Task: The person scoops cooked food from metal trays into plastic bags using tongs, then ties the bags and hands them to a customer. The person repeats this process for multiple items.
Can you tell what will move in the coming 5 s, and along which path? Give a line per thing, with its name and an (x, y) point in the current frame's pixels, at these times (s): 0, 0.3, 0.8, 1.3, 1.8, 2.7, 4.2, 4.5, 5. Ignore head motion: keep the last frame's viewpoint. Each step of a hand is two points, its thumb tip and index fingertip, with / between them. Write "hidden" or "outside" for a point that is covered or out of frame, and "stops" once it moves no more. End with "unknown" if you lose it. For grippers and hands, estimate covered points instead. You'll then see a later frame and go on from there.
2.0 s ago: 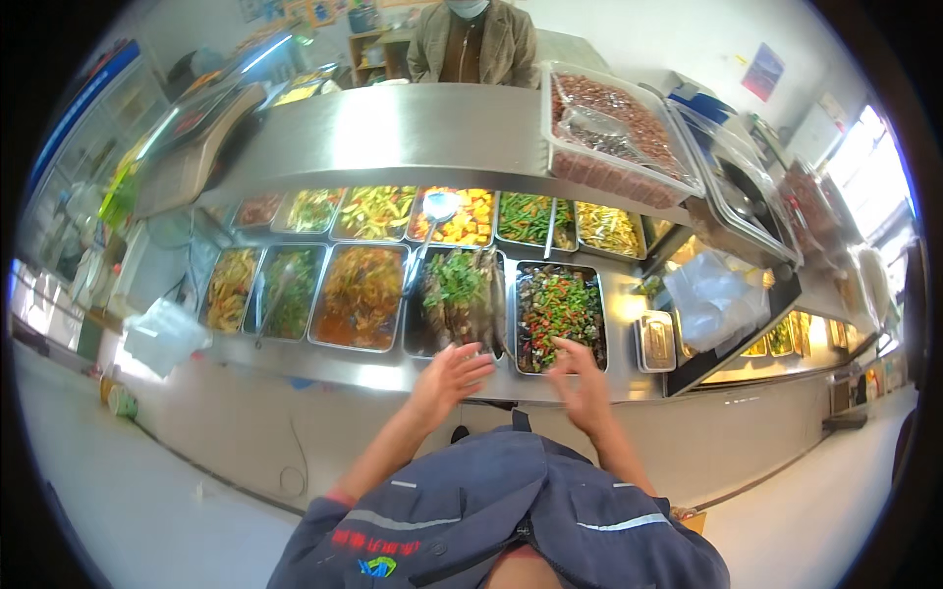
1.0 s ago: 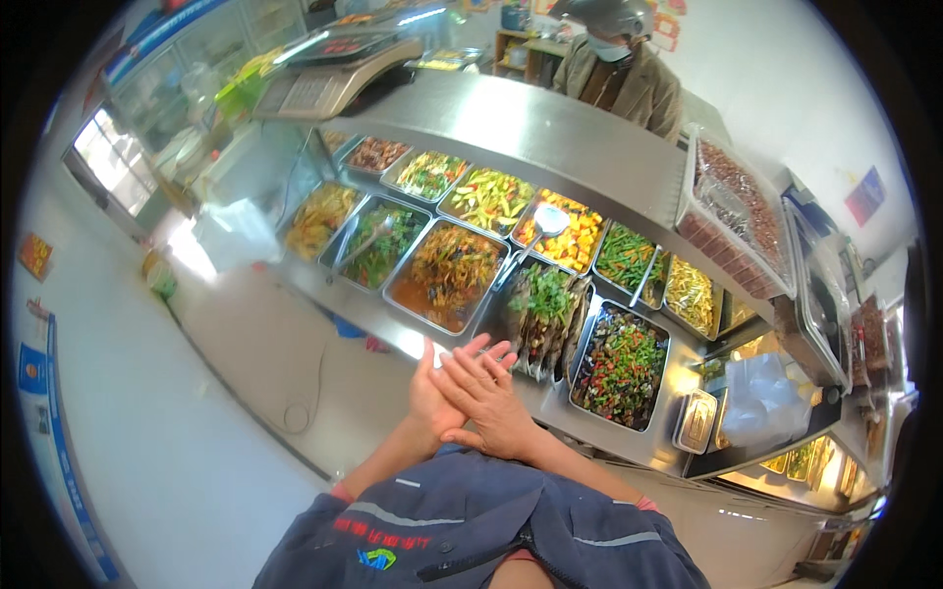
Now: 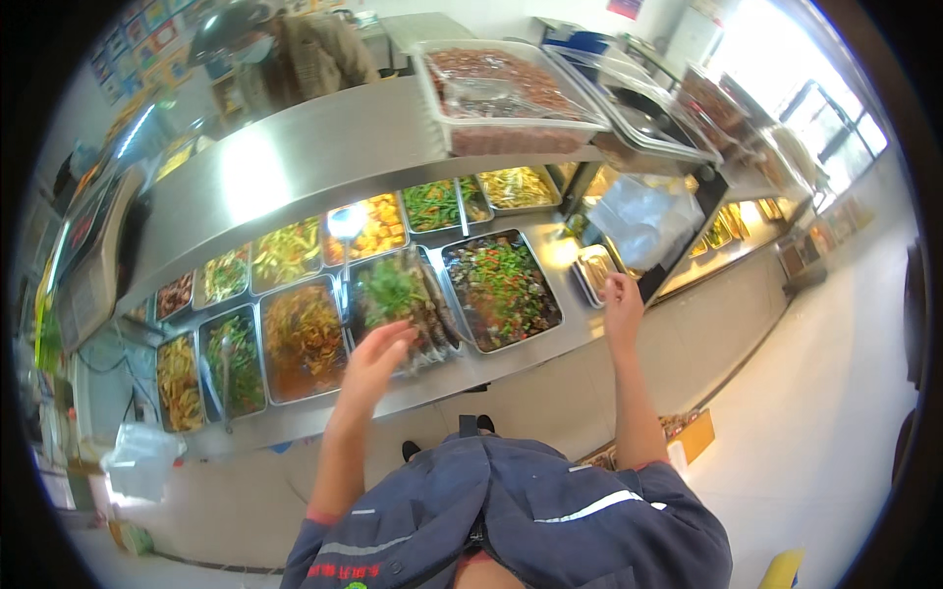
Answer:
clear plastic bag: hidden hidden hidden (638, 260) (489, 333) (339, 426) (398, 398) (365, 403) (313, 432)
left hand: (399, 346)/(403, 328) (375, 392)/(378, 382) (365, 407)/(368, 395) (357, 403)/(362, 393) (395, 339)/(445, 350) (319, 395)/(321, 370) (392, 421)/(396, 420) (327, 432)/(328, 440) (300, 441)/(260, 412)
right hand: (611, 285)/(609, 277) (635, 270)/(640, 273) (627, 259)/(633, 267) (638, 276)/(632, 285) (522, 374)/(500, 378) (346, 385)/(347, 375) (397, 425)/(397, 416) (414, 360)/(409, 363) (316, 410)/(337, 410)

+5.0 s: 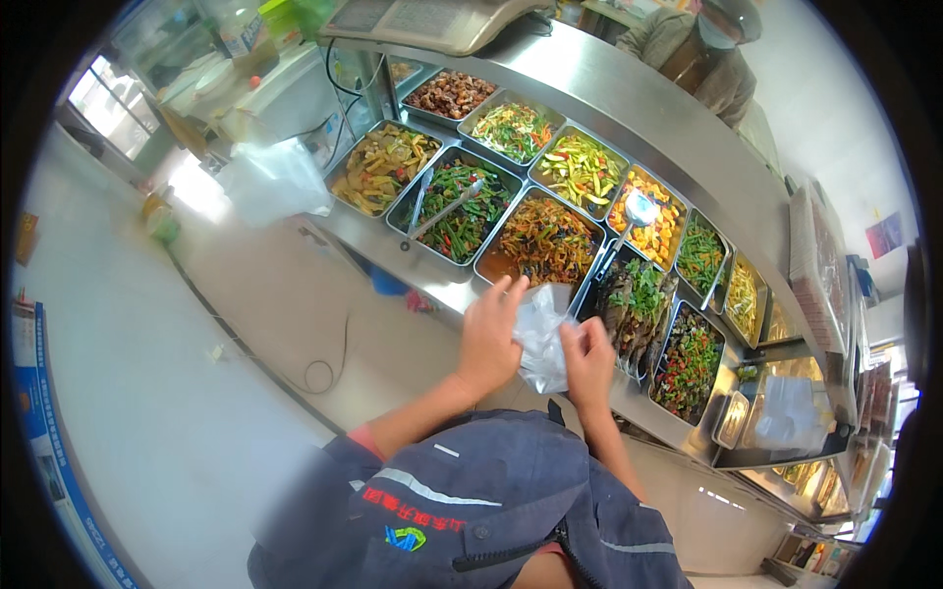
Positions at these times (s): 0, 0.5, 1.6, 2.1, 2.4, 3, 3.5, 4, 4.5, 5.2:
clear plastic bag: (542, 339) (537, 336) (505, 329) (548, 242) (547, 256) (547, 256) (539, 252) (530, 273) (536, 268) (529, 291)
left hand: (513, 332)/(517, 280) (519, 320)/(522, 291) (467, 292)/(475, 292) (491, 215)/(513, 219) (505, 229)/(511, 236) (540, 262)/(534, 234) (542, 243)/(527, 236) (529, 260)/(522, 258) (538, 251)/(535, 255) (528, 266)/(520, 269)
right hand: (564, 327)/(578, 342) (544, 326)/(560, 326) (545, 340)/(538, 358) (605, 259)/(584, 248) (572, 252)/(575, 251) (560, 256)/(568, 263) (555, 252)/(553, 254) (548, 273)/(545, 269) (560, 253)/(554, 253) (553, 280)/(546, 283)

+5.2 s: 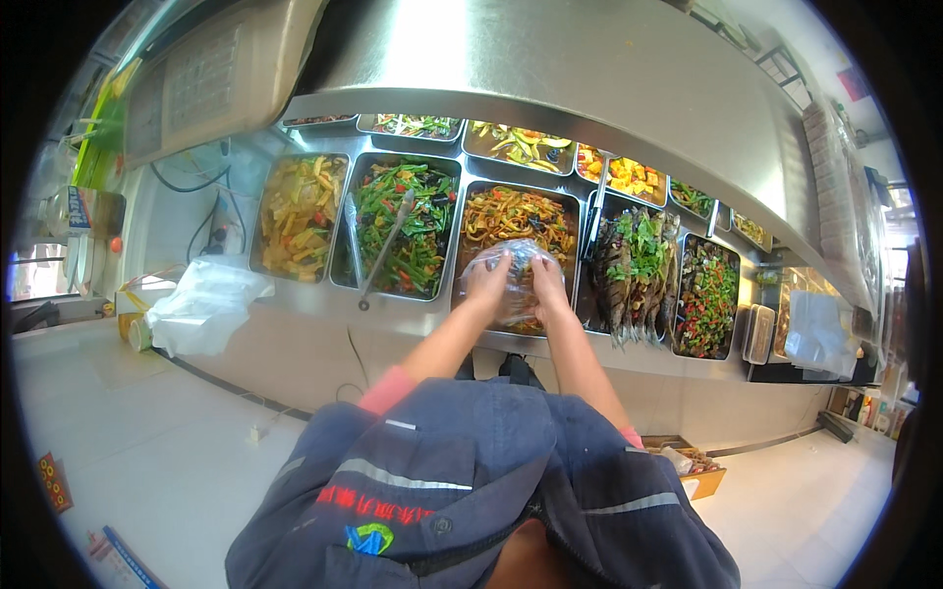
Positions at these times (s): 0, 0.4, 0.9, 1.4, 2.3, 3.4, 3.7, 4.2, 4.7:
clear plastic bag: (514, 280) (514, 281) (516, 281) (520, 282) (614, 265) (573, 0) outside outside (564, 11)
left hand: (503, 256)/(496, 257) (499, 242)/(519, 249) (484, 236)/(497, 259) (477, 235)/(464, 242) (492, 12)/(504, 18) outside outside outside outside
right hand: (536, 258)/(530, 259) (552, 250)/(529, 254) (560, 247)/(547, 247) (595, 266)/(580, 276) (873, 191)/(852, 149) unknown

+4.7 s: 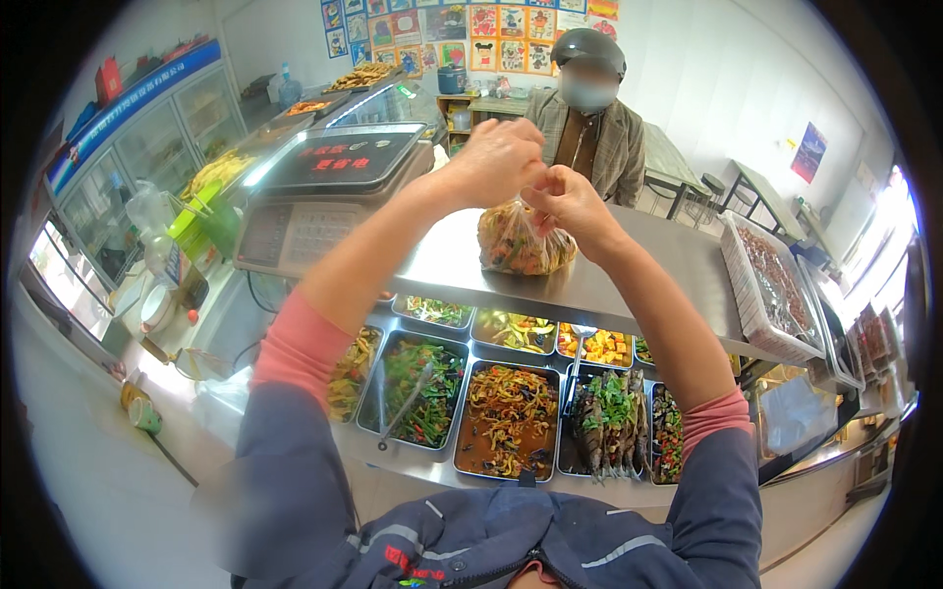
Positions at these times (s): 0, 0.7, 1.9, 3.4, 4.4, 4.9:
clear plastic bag: hidden hidden hidden (763, 462) (397, 440) (399, 441)
left hand: (539, 169)/(527, 171) (527, 187)/(533, 182) (477, 498)/(470, 504) (469, 487)/(471, 488) (382, 411)/(388, 415) (368, 438)/(362, 428)
right hand: (530, 182)/(535, 195) (534, 204)/(538, 194) (691, 471)/(701, 462) (773, 481)/(780, 477) (425, 411)/(410, 388) (430, 424)/(433, 433)

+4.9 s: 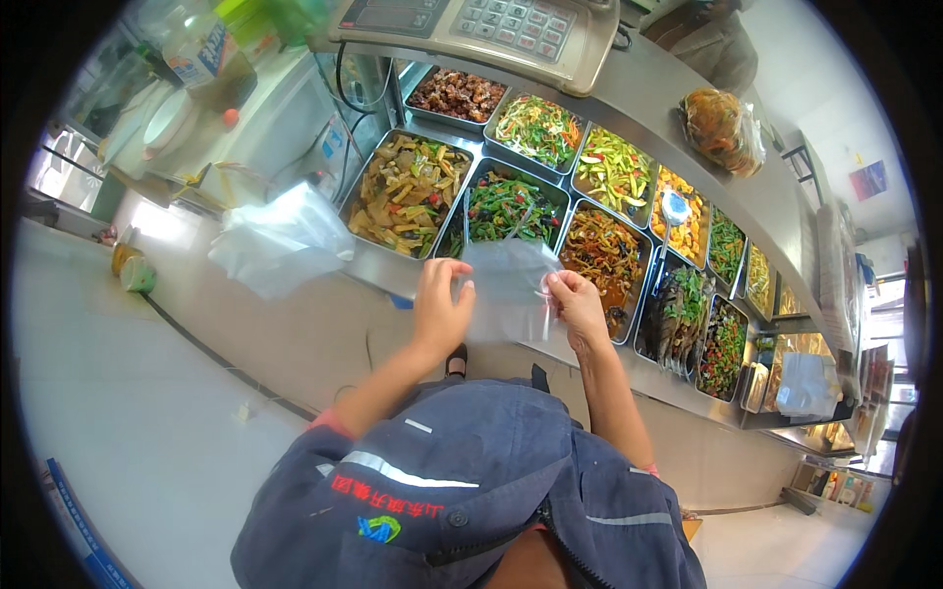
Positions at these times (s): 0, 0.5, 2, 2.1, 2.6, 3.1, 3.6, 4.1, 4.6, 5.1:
clear plastic bag: (507, 292) (503, 312) (462, 299) (465, 303) (481, 320) (499, 317) (486, 319) (521, 293) (492, 259) (493, 264)
left hand: (471, 284)/(462, 270) (456, 320)/(447, 306) (436, 285)/(430, 280) (443, 289)/(440, 283) (436, 303)/(444, 302) (465, 313)/(464, 311) (437, 273)/(443, 280) (480, 272)/(513, 298) (424, 243)/(452, 233) (436, 243)/(455, 240)
right hand: (547, 276)/(546, 287) (566, 292)/(563, 297) (529, 279)/(549, 252) (481, 296)/(509, 262) (527, 305)/(529, 291) (546, 304)/(553, 291) (534, 317)/(511, 318) (563, 281)/(563, 249) (550, 279)/(535, 258) (547, 278)/(523, 265)

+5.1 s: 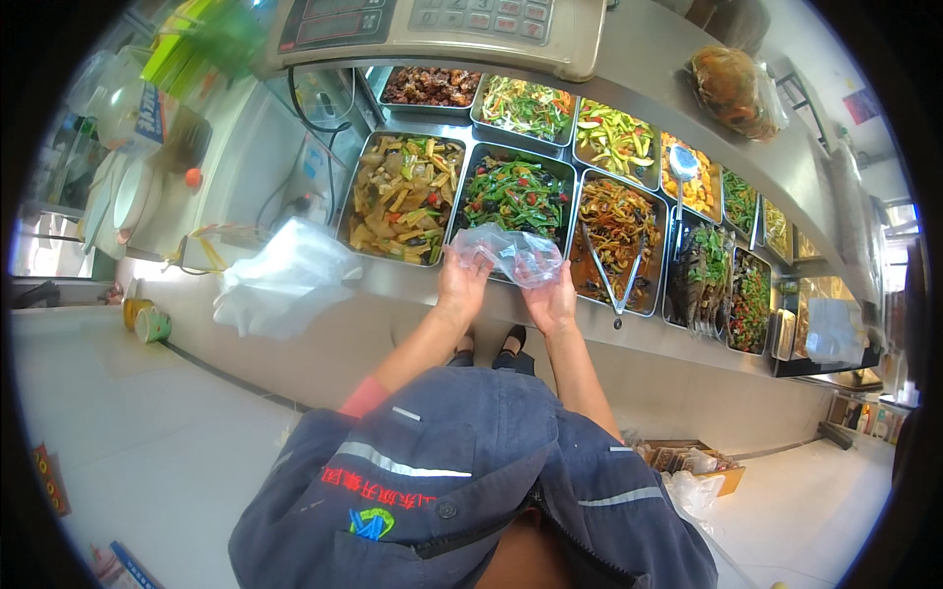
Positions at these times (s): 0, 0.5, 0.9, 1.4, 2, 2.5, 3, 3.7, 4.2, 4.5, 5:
clear plastic bag: (507, 255) (512, 252) (511, 255) (518, 252) (514, 249) (510, 246) (516, 236) (512, 230) (514, 232) (516, 222) (522, 227)
left hand: (444, 243)/(463, 235) (446, 243)/(460, 239) (481, 247)/(476, 244) (495, 261)/(480, 240) (492, 252)/(478, 233) (501, 242)/(477, 229) (510, 235)/(485, 217) (512, 216)/(480, 213) (510, 212)/(508, 212) (512, 201)/(505, 199) (489, 182)/(502, 194)
right hand: (565, 260)/(538, 250) (582, 255)/(552, 243) (528, 265)/(534, 257) (538, 245)/(547, 249) (534, 254)/(550, 234) (523, 251)/(543, 236) (535, 240)/(556, 228) (536, 220)/(534, 227) (537, 208)/(521, 215) (544, 196)/(528, 201) (570, 200)/(539, 200)

